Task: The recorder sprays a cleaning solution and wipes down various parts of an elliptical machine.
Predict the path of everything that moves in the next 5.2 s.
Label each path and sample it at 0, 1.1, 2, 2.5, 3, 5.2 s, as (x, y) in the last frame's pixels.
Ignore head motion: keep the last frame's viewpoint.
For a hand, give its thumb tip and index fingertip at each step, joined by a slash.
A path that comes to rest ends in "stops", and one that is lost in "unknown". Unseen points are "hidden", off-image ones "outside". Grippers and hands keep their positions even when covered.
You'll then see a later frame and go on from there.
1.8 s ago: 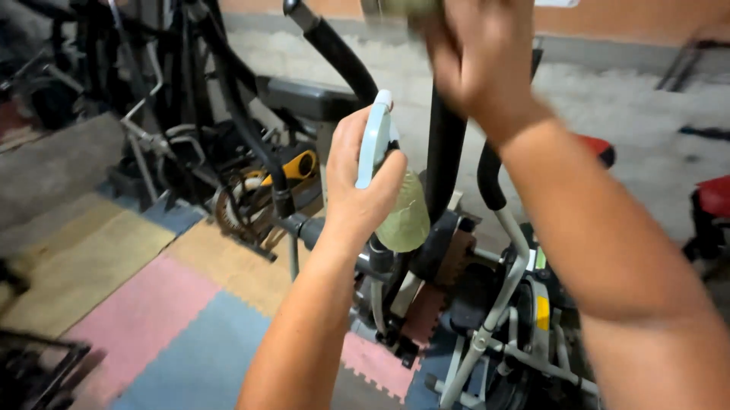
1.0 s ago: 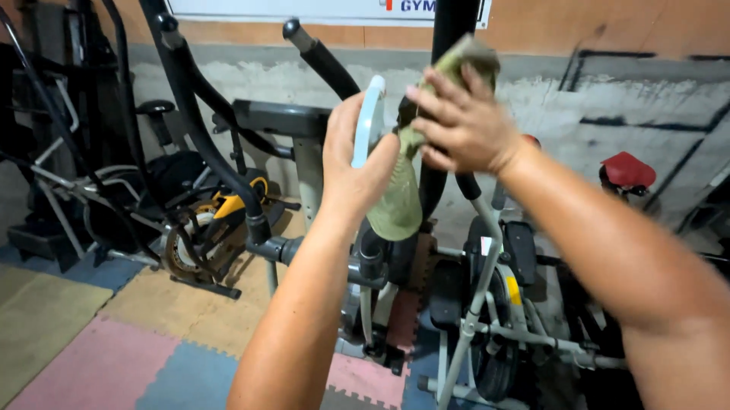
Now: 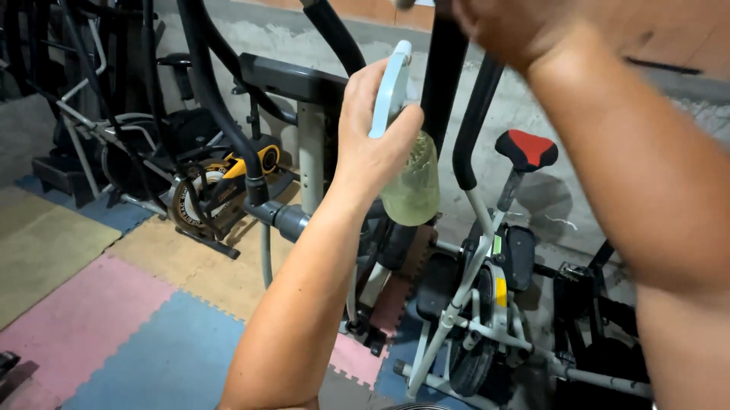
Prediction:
green spray bottle with light blue trigger: (408, 159) (379, 80) (383, 83) (371, 83) (369, 78) (384, 156)
yellow-green cleaning cloth: hidden outside outside (459, 40) (432, 81) (483, 81)
left hand: (409, 110)/(394, 59) (389, 28)/outside (394, 37)/(420, 3) (385, 49)/(410, 10) (381, 41)/(404, 4) (412, 135)/(446, 72)

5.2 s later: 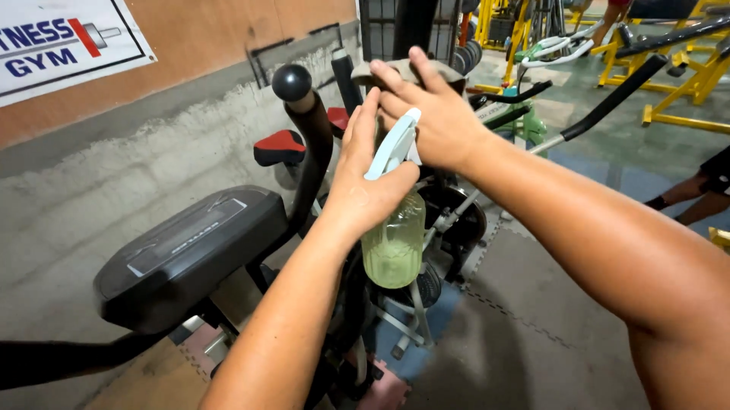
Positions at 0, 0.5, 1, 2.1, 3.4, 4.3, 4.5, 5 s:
green spray bottle with light blue trigger: (395, 216) (391, 223) (399, 216) (488, 203) (503, 261) (511, 238) (513, 260) (537, 202)
yellow-green cleaning cloth: (405, 77) (406, 58) hidden (396, 7) (457, 24) (424, 103) (407, 122) (452, 106)
left hand: (408, 169)/(371, 91) (408, 176)/(368, 95) (412, 173)/(373, 89) (476, 159)/(430, 72) (484, 220)/(431, 164) (481, 204)/(433, 175) (484, 231)/(430, 204) (513, 171)/(477, 127)
right hand: (392, 115)/(389, 100) (411, 93)/(412, 83) (414, 16)/(423, 9) outside (388, 60)/(375, 32) (433, 163)/(434, 131) (432, 165)/(424, 149) (438, 127)/(467, 60)

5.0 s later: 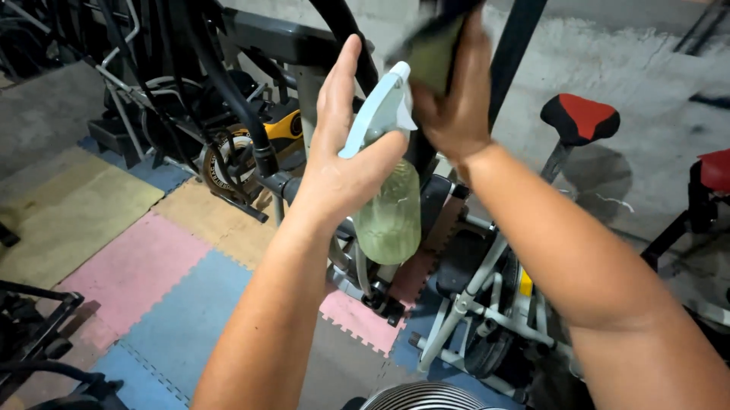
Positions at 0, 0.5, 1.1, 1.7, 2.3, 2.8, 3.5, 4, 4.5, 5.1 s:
green spray bottle with light blue trigger: (387, 188) (368, 194) (358, 205) (330, 203) (337, 212) (331, 215) (320, 207) (318, 196) (317, 197) (325, 198)
yellow-green cleaning cloth: (431, 51) (442, 29) (434, 183) (471, 66) (433, 209) (434, 201) (435, 189) (421, 194) (451, 175) (411, 198)
left hand: (392, 137)/(350, 39) (370, 147)/(341, 53) (373, 174)/(374, 98) (345, 173)/(367, 109) (353, 178)/(373, 124) (345, 181)/(365, 129) (347, 186)/(378, 150) (342, 182)/(376, 154) (342, 186)/(377, 160) (348, 188)/(383, 163)
right hand: (424, 68)/(473, 13) (416, 5)/(433, 9) (410, 180)/(441, 165) (471, 16)/(502, 13) (418, 188)/(446, 183) unknown

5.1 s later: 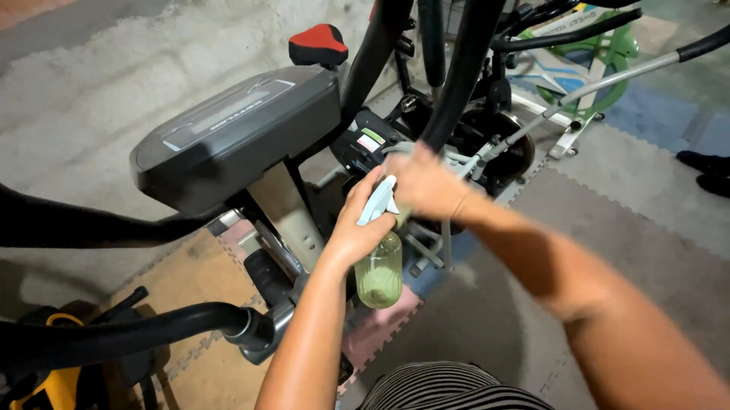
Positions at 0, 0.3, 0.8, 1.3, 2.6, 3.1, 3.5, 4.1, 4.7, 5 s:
green spray bottle with light blue trigger: (379, 253) (381, 252) (386, 251) (394, 243) (435, 250) (447, 290) (446, 305) (390, 297) (360, 330) (362, 333)
yellow-green cleaning cloth: (408, 171) (422, 125) (424, 133) (413, 154) (528, 16) (413, 193) (401, 242) (428, 135) (391, 252) (384, 246)
left hand: (388, 218)/(378, 170) (389, 215)/(378, 168) (396, 214)/(384, 165) (401, 204)/(386, 157) (425, 214)/(386, 163) (429, 255)/(377, 218) (423, 271)/(375, 241) (377, 259)/(339, 225) (360, 289)/(339, 243) (368, 293)/(350, 246)
right hand: (411, 193)/(398, 179) (432, 152)/(420, 123) (432, 154)/(422, 123) (412, 193)/(400, 165) (497, 37)/(464, 14) (399, 194)/(393, 183) (400, 253)/(389, 232) (417, 203)/(417, 156) (377, 275)/(368, 261) (365, 281)/(355, 250)

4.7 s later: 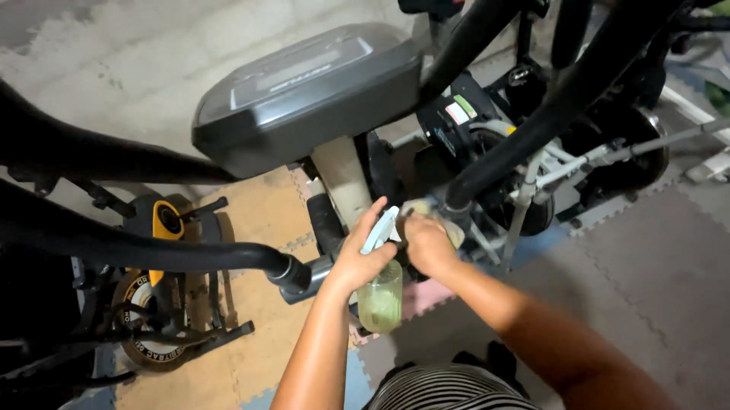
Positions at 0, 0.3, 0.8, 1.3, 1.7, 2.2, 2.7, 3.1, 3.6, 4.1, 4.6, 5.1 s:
green spray bottle with light blue trigger: (380, 285) (381, 288) (379, 291) (392, 285) (407, 285) (412, 290) (428, 334) (421, 336) (386, 332) (386, 329) (367, 339) (377, 321)
yellow-green cleaning cloth: (433, 222) (427, 213) (415, 200) (455, 266) (453, 220) (439, 223) (435, 225) (431, 226) (400, 228) (436, 191) (403, 220) (394, 200)
left hand: (391, 248)/(382, 199) (397, 253)/(391, 204) (394, 255)/(390, 211) (413, 251)/(411, 208) (421, 250)/(413, 208) (418, 251)/(402, 214) (423, 295)/(397, 256) (413, 294)/(386, 258) (390, 291)/(369, 250) (394, 287)/(380, 245) (375, 295)/(363, 253) (381, 275)/(355, 236)
right hand: (412, 240)/(408, 224) (399, 242)/(397, 210) (395, 229)/(396, 214) (481, 250)/(466, 243) (471, 198)/(466, 186) (450, 220)/(441, 212) (414, 199)/(410, 208) (439, 208)/(421, 208) (425, 222)/(412, 214) (419, 227)/(413, 203) (395, 253)/(392, 228) (373, 224)/(372, 218)

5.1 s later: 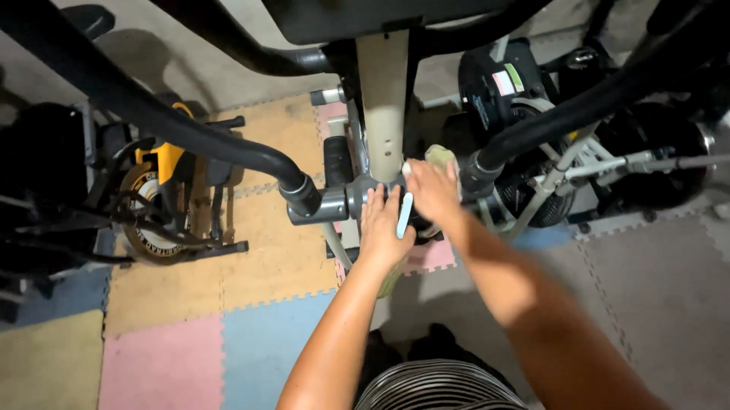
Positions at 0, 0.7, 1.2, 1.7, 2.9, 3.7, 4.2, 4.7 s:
green spray bottle with light blue trigger: (392, 271) (397, 240) (406, 251) (405, 247) (347, 269) (333, 270) (325, 275) (333, 294)
yellow-green cleaning cloth: (439, 163) (438, 162) (438, 161) (436, 170) (398, 188) (435, 186) (426, 185) (405, 186)
left hand: (408, 230)/(393, 186) (410, 227)/(390, 188) (411, 225)/(388, 188) (411, 225)/(388, 185) (358, 232)/(348, 194) (345, 235)/(340, 197) (340, 244)/(334, 206) (343, 258)/(334, 220)
right hand: (411, 181)/(411, 176) (407, 166)/(410, 169) (411, 188)/(411, 169) (425, 222)/(421, 191) (377, 221)/(370, 201) (401, 209)/(404, 190) (395, 221)/(392, 196) (358, 182)/(358, 179)

